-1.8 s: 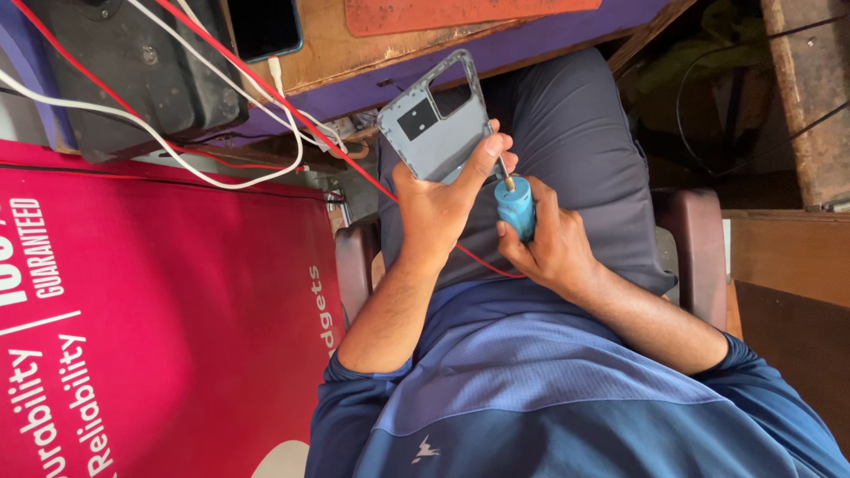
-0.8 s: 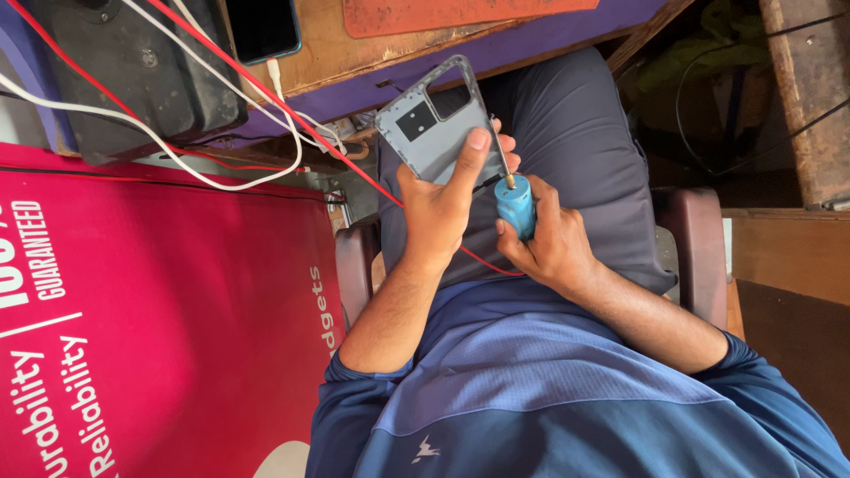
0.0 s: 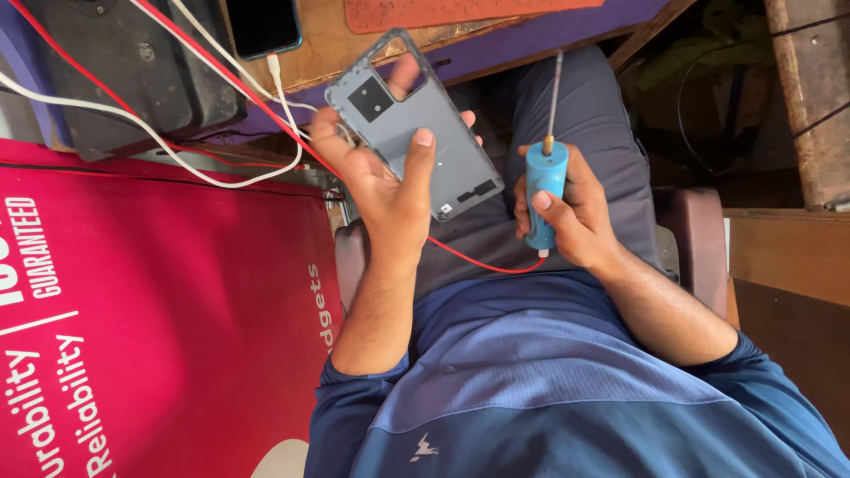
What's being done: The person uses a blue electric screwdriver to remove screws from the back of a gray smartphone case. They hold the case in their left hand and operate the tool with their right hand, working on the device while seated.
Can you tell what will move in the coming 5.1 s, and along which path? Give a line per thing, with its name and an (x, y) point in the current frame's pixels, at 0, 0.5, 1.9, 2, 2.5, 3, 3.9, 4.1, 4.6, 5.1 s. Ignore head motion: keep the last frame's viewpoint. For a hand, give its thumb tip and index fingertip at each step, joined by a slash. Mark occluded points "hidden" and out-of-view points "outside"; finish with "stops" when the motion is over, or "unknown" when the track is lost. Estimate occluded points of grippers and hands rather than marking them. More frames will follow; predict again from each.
gray smartphone back cover: (414, 126) (415, 128) (387, 138) (387, 136) (387, 141) (326, 153) (513, 132) (532, 116) (446, 138) (469, 160)
blue electric screwdriver: (545, 194) (517, 199) (496, 215) (494, 214) (492, 218) (504, 221) (628, 182) (642, 177) (558, 194) (498, 211)
left hand: (423, 135)/(354, 95) (458, 142)/(447, 130) (398, 146)/(397, 150) (397, 145)/(397, 146) (394, 150)/(396, 155) (336, 151)/(322, 161) (403, 164)/(332, 117) (375, 159)/(373, 115) (389, 144)/(360, 91) (434, 151)/(465, 113)
right hand: (537, 196)/(528, 151) (502, 217)/(507, 159) (488, 231)/(502, 177) (488, 231)/(502, 177) (488, 236)/(501, 181) (495, 240)/(506, 191) (578, 179)/(621, 145) (597, 165)/(639, 134) (534, 198)/(553, 158) (489, 234)/(513, 166)

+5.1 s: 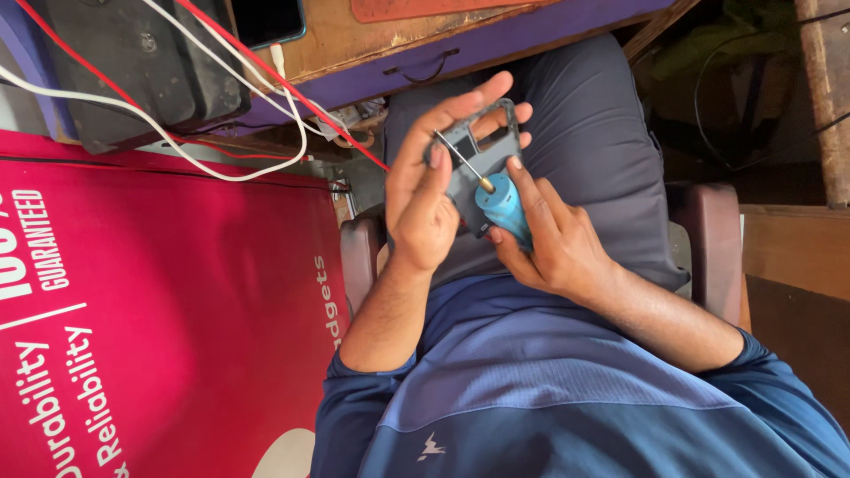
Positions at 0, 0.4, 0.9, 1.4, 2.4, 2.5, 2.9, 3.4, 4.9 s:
left hand: (440, 147)/(472, 109) (457, 159)/(472, 106) (455, 149)/(472, 97) (459, 147)/(487, 100) (463, 149)/(486, 104) stops

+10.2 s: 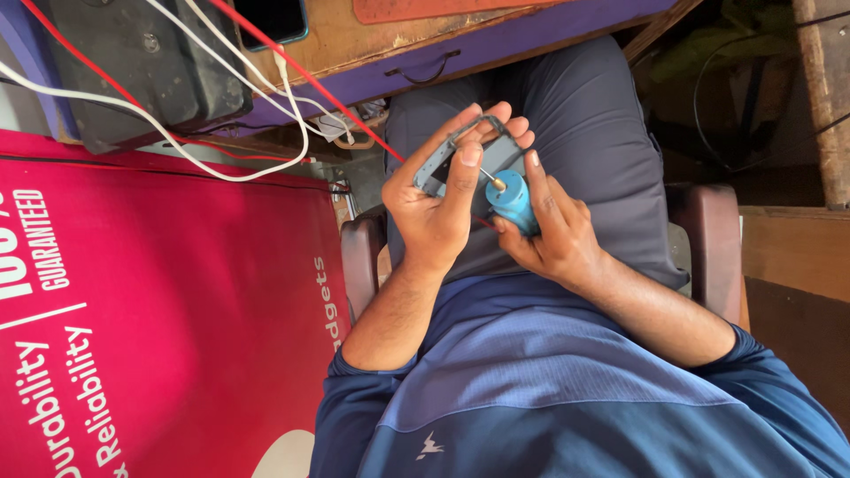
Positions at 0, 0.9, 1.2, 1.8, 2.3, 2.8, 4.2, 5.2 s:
blue electric screwdriver: (511, 202) (526, 188) (525, 191) (524, 189) (519, 190) (523, 191) stops
right hand: (499, 217)/(536, 158) (517, 197)/(544, 144) stops

